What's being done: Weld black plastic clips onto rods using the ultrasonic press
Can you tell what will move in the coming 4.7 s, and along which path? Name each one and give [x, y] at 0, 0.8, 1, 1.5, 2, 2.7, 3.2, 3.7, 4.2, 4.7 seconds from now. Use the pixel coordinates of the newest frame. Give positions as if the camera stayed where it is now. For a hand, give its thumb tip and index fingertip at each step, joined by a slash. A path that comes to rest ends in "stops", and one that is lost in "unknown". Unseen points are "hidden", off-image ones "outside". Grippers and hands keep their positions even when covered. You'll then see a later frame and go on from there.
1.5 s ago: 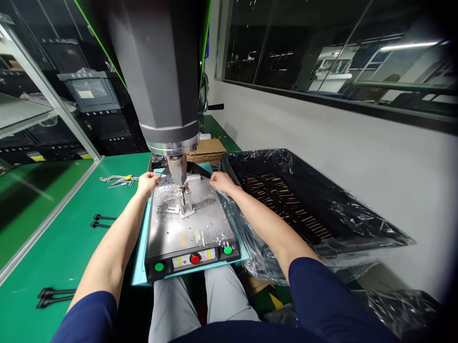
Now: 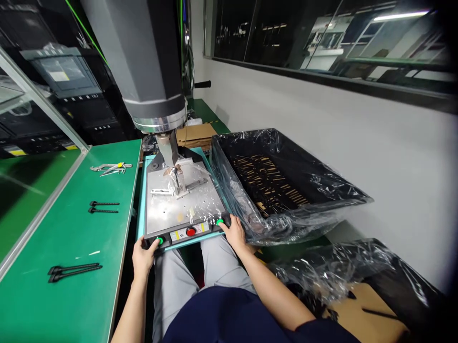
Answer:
clear plastic film sheet: [182, 189] [182, 189] [182, 189] [186, 193] [185, 200] [190, 222] [196, 250] [188, 242] stops
black plastic rod: [177, 178] [177, 178] [177, 178] [177, 178] [177, 178] [177, 178] [177, 178] [177, 178] [176, 180] [161, 226]
left hand: [158, 237]/[147, 235] [158, 241]/[150, 234] [145, 232]/[140, 230] [157, 202]/[151, 199] [153, 204]/[152, 200] [150, 223]/[139, 214] [151, 258]/[144, 250] [147, 267]/[138, 264] [150, 273]/[146, 266] [167, 242]/[170, 237]
right hand: [222, 222]/[228, 214] [222, 226]/[227, 214] [226, 222]/[228, 215] [216, 213]/[217, 209] [216, 216]/[216, 216] [234, 240]/[235, 241] [247, 238]/[246, 236] [191, 183]/[188, 180] [173, 171]/[178, 170] [147, 217]/[156, 212]

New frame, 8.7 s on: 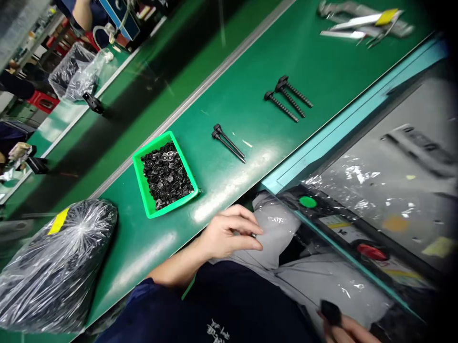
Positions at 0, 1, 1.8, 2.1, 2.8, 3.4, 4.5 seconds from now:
clear plastic film sheet: [343, 233] [343, 233] [343, 233] [343, 233] [343, 233] [343, 233] [361, 229]
black plastic rod: hidden [288, 248] [321, 238] [390, 220] outside outside outside
small black plastic clip: hidden [292, 259] [357, 259] outside outside outside outside
left hand: [265, 255]/[265, 238] [316, 324]/[300, 277] outside/[449, 335] unknown

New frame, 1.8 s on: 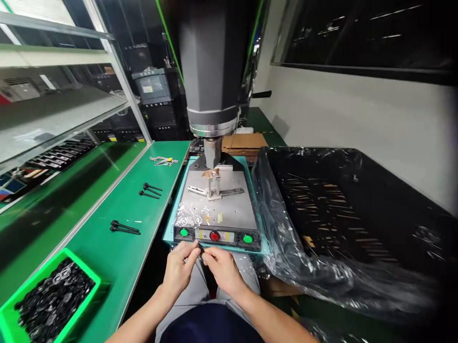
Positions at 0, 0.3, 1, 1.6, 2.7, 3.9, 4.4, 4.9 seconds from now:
clear plastic film sheet: [215, 233] [215, 233] [215, 233] [215, 233] [207, 232] [222, 182] [221, 179] [219, 183]
black plastic rod: [201, 251] [207, 222] [213, 183] stops
small black plastic clip: [198, 246] [206, 219] [210, 171] [211, 172] [214, 172] hidden hidden hidden
left hand: [200, 250]/[203, 247] [211, 224]/[211, 216] [214, 172]/[212, 169] [215, 172]/[214, 172] [183, 209]/[180, 210] [199, 153]/[198, 155] [201, 158]/[198, 160] [174, 182]/[171, 179]
right hand: [206, 252]/[208, 266] [213, 226]/[207, 229] [234, 241]/[228, 238] [235, 251]/[229, 250] [234, 207]/[234, 208] [252, 162]/[251, 164] [250, 164]/[250, 164] [264, 210]/[262, 209]

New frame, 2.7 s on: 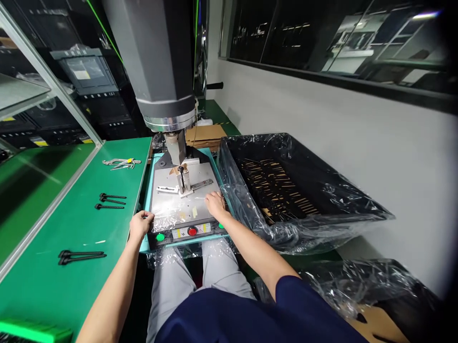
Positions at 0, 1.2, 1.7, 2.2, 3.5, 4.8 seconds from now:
clear plastic film sheet: [185, 232] [190, 178] [189, 175] [188, 180] [188, 180] [180, 178]
left hand: [154, 215]/[152, 217] [162, 152]/[161, 154] [165, 157]/[162, 159] [138, 188]/[134, 186] unknown
right hand: [206, 199]/[206, 201] [215, 154]/[214, 156] [213, 156]/[214, 156] [232, 197]/[230, 197] [226, 228]/[231, 216] [183, 202]/[179, 189]

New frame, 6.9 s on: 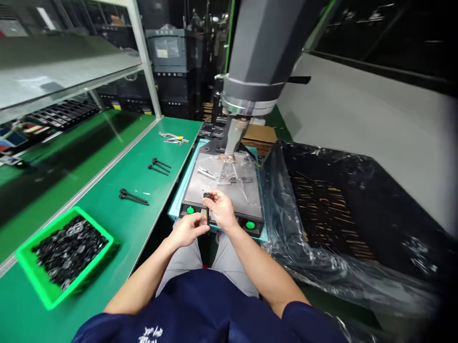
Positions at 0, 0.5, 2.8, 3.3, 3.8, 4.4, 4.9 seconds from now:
black plastic rod: [208, 209] [134, 218] [130, 207] stops
small black plastic clip: [207, 195] hidden [119, 203] stops
small black plastic clip: hidden hidden [79, 271] [105, 250] [177, 210] [200, 220] [205, 219]
left hand: [210, 228]/[209, 228] [140, 213]/[139, 219] [85, 270]/[88, 258] [107, 251]/[112, 243] [178, 220]/[179, 209] [200, 226]/[201, 218] [205, 224]/[206, 216]
right hand: [201, 199]/[205, 195] [192, 218]/[192, 212] unknown

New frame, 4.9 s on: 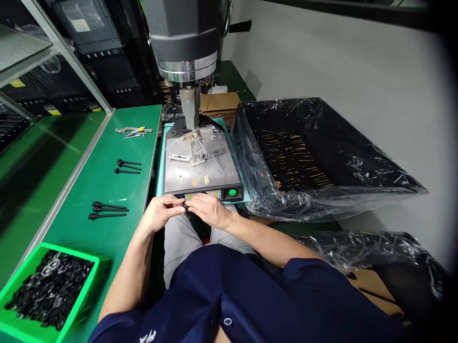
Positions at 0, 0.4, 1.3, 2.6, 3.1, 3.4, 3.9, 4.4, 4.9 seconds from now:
black plastic rod: [188, 205] [194, 199] [200, 164] hidden hidden hidden [196, 145] stops
small black plastic clip: [185, 205] [193, 198] [199, 163] hidden hidden hidden hidden [194, 134] [194, 134]
left hand: [186, 210]/[185, 202] [196, 202]/[193, 196] [201, 166]/[200, 154] unknown
right hand: [188, 208]/[184, 209] [195, 202]/[193, 201] [200, 167]/[198, 160] unknown

